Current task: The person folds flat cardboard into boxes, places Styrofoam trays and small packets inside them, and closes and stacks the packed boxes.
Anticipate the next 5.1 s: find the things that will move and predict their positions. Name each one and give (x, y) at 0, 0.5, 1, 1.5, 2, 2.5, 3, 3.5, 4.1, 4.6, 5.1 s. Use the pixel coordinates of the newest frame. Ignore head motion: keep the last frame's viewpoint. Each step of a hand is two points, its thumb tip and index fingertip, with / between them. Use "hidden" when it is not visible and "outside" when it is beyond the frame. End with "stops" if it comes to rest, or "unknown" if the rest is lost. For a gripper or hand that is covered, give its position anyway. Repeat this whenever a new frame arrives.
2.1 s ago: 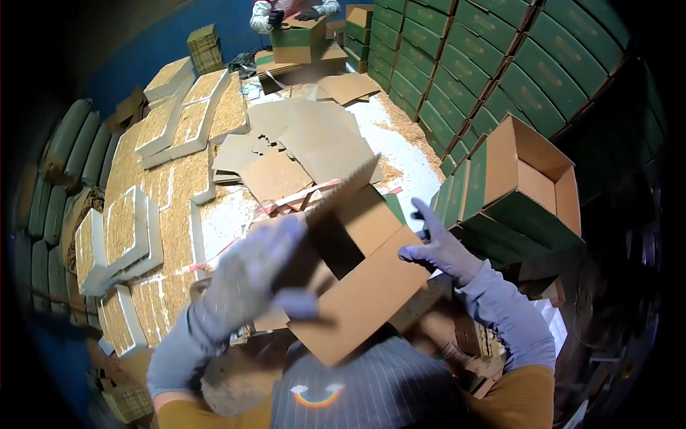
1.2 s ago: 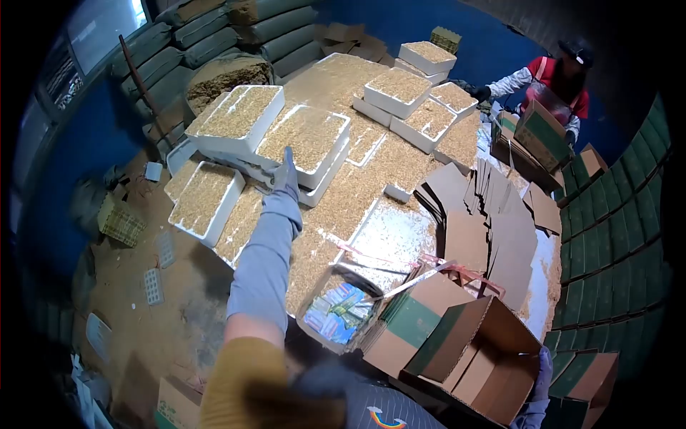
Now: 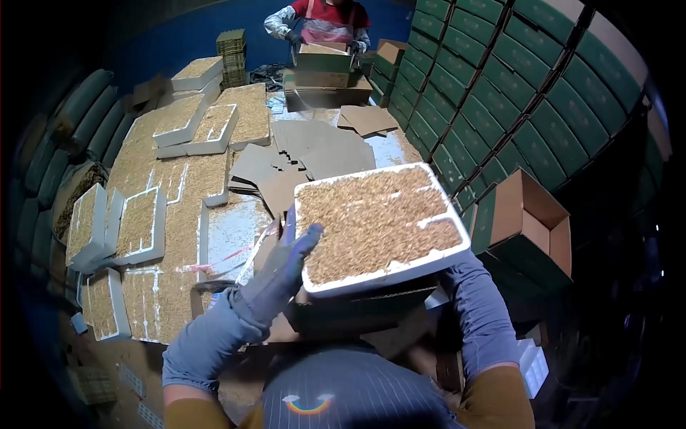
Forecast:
green and brown cardboard box: (359, 304) (359, 304) (359, 304) (359, 304) (359, 304) (359, 304) (339, 282) (393, 318) (603, 278) (553, 234) (538, 203)
green and brown cardboard box: (267, 284) (267, 284) (267, 284) (267, 284) (267, 284) (267, 284) (267, 284) (267, 284) (267, 284) (267, 284) (343, 282)
white foam tray of husks: (377, 227) (339, 289) (340, 283) (334, 288) (334, 288) hidden hidden hidden hidden hidden hidden
brown cardboard sheet: hidden (365, 188) (351, 194) (369, 163) (323, 208) (344, 291) (345, 289) (405, 328) (601, 290) (560, 234) hidden
small colorful packet: hidden hidden hidden (210, 330) (237, 283) hidden hidden hidden hidden hidden hidden
left hand: (316, 225)/(294, 204) (289, 302)/(293, 280) (306, 275)/(286, 249) (218, 329)/(211, 333) (224, 298)/(224, 285) (310, 302)/(300, 295) (270, 286)/(271, 272) (354, 299)/(344, 271) (503, 225)/(498, 222) (483, 215)/(473, 220) (381, 292)/(368, 267)
right hand: (418, 204)/(405, 210) (390, 205)/(384, 210) (359, 206)/(359, 186) (391, 158)/(390, 148) (392, 255)/(385, 238) (343, 336)/(333, 324) (396, 292)/(388, 273) (429, 326)/(430, 311) (613, 314)/(606, 306) (583, 252)/(570, 245) (452, 303)/(448, 309)

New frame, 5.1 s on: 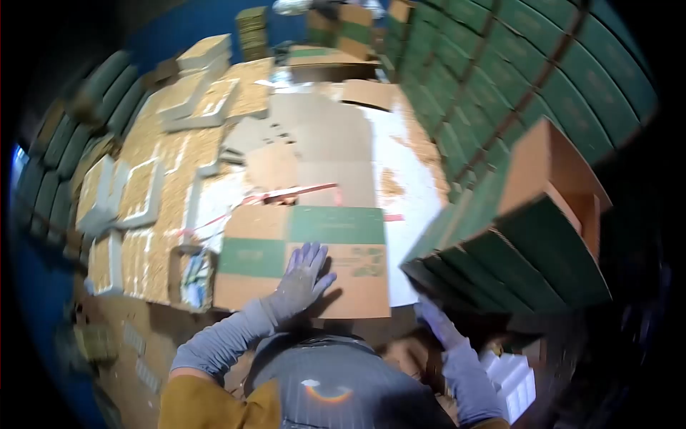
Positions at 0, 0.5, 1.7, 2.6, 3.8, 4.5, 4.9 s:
green and brown cardboard box: (305, 261) (268, 257) (205, 252) (246, 228) (262, 242) (265, 245) (267, 247)
white foam tray of husks: (139, 191) (139, 191) (139, 191) (139, 191) (162, 159) (253, 245) (266, 245)
brown cardboard sheet: hidden hidden hidden hidden hidden (307, 166) (333, 179)
left hand: (334, 277)/(325, 248) (248, 315)/(242, 280) (193, 239)/(201, 210) (212, 257)/(216, 215) (137, 185)/(151, 181) (183, 240)/(190, 214) (220, 248)/(209, 223)
right hand: (426, 304)/(421, 310) (384, 246)/(366, 248) (233, 284)/(242, 273) (317, 203)/(330, 179) (328, 196)/(325, 200) (323, 186)/(318, 193) (341, 173)/(350, 155)

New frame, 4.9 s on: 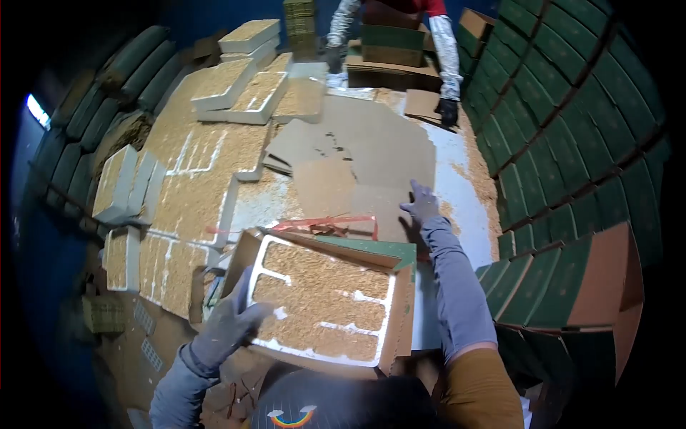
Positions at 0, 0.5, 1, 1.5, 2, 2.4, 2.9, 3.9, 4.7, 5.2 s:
green and brown cardboard box: (322, 306) (322, 306) (322, 306) (322, 306) (322, 306) (322, 306) (319, 304) (629, 325) (639, 290) (639, 290)
green and brown cardboard box: (310, 277) (310, 277) (310, 277) (310, 277) (310, 277) (310, 277) (310, 277) (310, 277) (332, 288) (310, 219)
white foam tray of husks: (322, 302) (305, 302) (305, 302) (305, 302) hidden hidden hidden hidden hidden hidden
brown cardboard sheet: (391, 212) (400, 198) (359, 218) (401, 278) (308, 314) (306, 328) (317, 311) (634, 313) hidden hidden
small colorful packet: hidden (202, 294) (207, 293) (189, 285) hidden hidden hidden hidden hidden hidden
left hand: (269, 308)/(253, 269) (204, 297)/(199, 284) (206, 299)/(205, 299) (191, 283)/(188, 282) (233, 304)/(225, 294) (278, 313)/(276, 299) (275, 301)/(266, 282) (579, 285)/(570, 278) (269, 364)/(282, 351) (237, 253)/(240, 229)
right hand: (401, 206)/(412, 185) (435, 191)/(433, 182) (433, 279)/(437, 252) (471, 347)/(473, 324) (341, 360)/(332, 349) (352, 351)/(346, 328) (344, 323)/(367, 298) unknown

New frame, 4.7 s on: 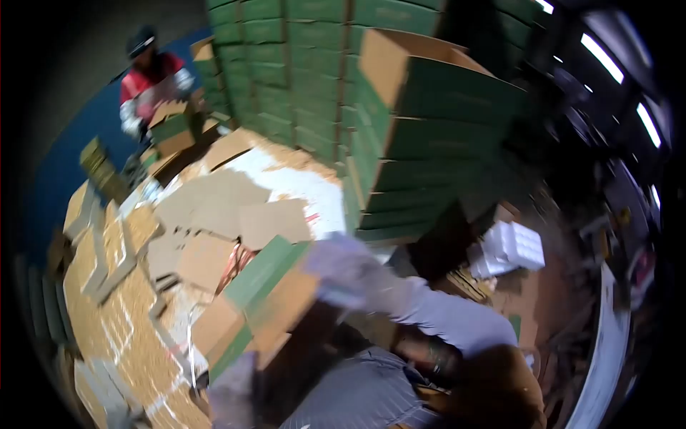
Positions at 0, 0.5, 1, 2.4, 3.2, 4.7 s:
green and brown cardboard box: (273, 316) (206, 286) (235, 297) (263, 319) (258, 336) (258, 336)
white foam tray of husks: hidden hidden hidden outside (222, 284) (257, 331)
left hand: (257, 373)/(250, 353) (168, 315)/(157, 299) (213, 295)/(177, 264) outside (177, 335)/(178, 318) (222, 406)/(222, 411)
right hand: (323, 283)/(313, 260) (263, 300)/(269, 291) (324, 308)/(295, 290) (251, 244)/(251, 259) (237, 239)/(235, 244) (295, 212)/(292, 189)

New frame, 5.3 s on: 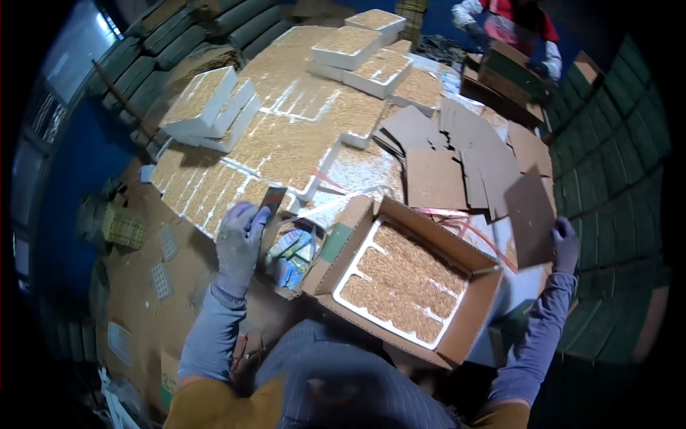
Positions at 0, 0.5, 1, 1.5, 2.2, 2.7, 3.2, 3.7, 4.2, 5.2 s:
green and brown cardboard box: (407, 281) (407, 281) (408, 283) (437, 339) hidden hidden hidden hidden hidden hidden
green and brown cardboard box: (338, 242) (338, 242) (338, 242) (338, 242) (338, 242) (421, 279) (413, 295) (420, 270) (424, 268) (422, 283)
brown cardboard sheet: (531, 218) (417, 288) (405, 287) (439, 350) hidden hidden hidden hidden hidden hidden
left hand: (272, 223)/(266, 218) (380, 286)/(374, 271) (343, 251)/(355, 234) (408, 302)/(411, 279) (627, 341)/(629, 338) (502, 323)/(518, 293) (372, 334)/(393, 310) (397, 233)/(399, 192) (423, 226)/(453, 187) (237, 259)/(225, 244)
right hand: (551, 235)/(554, 226) (420, 339)/(415, 332) (464, 308)/(456, 299) (459, 381)/(465, 358) unknown

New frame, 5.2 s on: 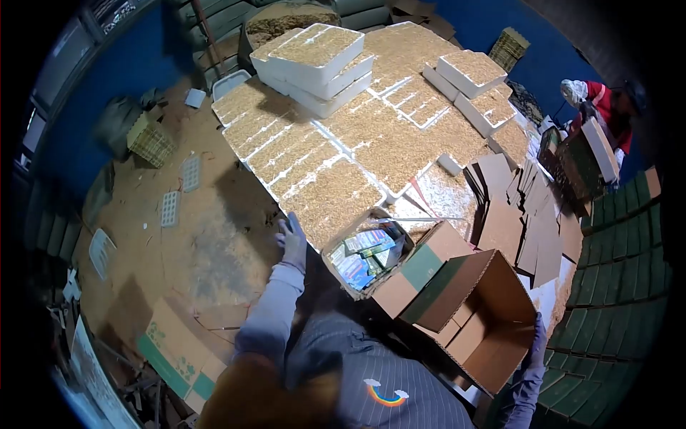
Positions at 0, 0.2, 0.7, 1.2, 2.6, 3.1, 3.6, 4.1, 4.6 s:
green and brown cardboard box: (470, 319) (472, 324) (474, 313) (466, 329) (466, 329) (466, 329) (466, 329) (479, 316) (458, 309)
white foam tray of husks: (332, 202) (333, 198) (369, 189) (522, 297) (480, 306) (480, 306) hidden hidden hidden
brown cardboard sheet: hidden hidden hidden hidden (563, 223) (533, 325) (500, 338) (470, 321) (467, 318)
left hand: (294, 233)/(288, 212) (314, 212)/(283, 208) (305, 187)/(311, 175) (525, 283)/(507, 240) (363, 254)/(354, 248) (479, 305)/(481, 290) (474, 316)/(475, 305) (474, 285)/(489, 270) (456, 293)/(444, 276)

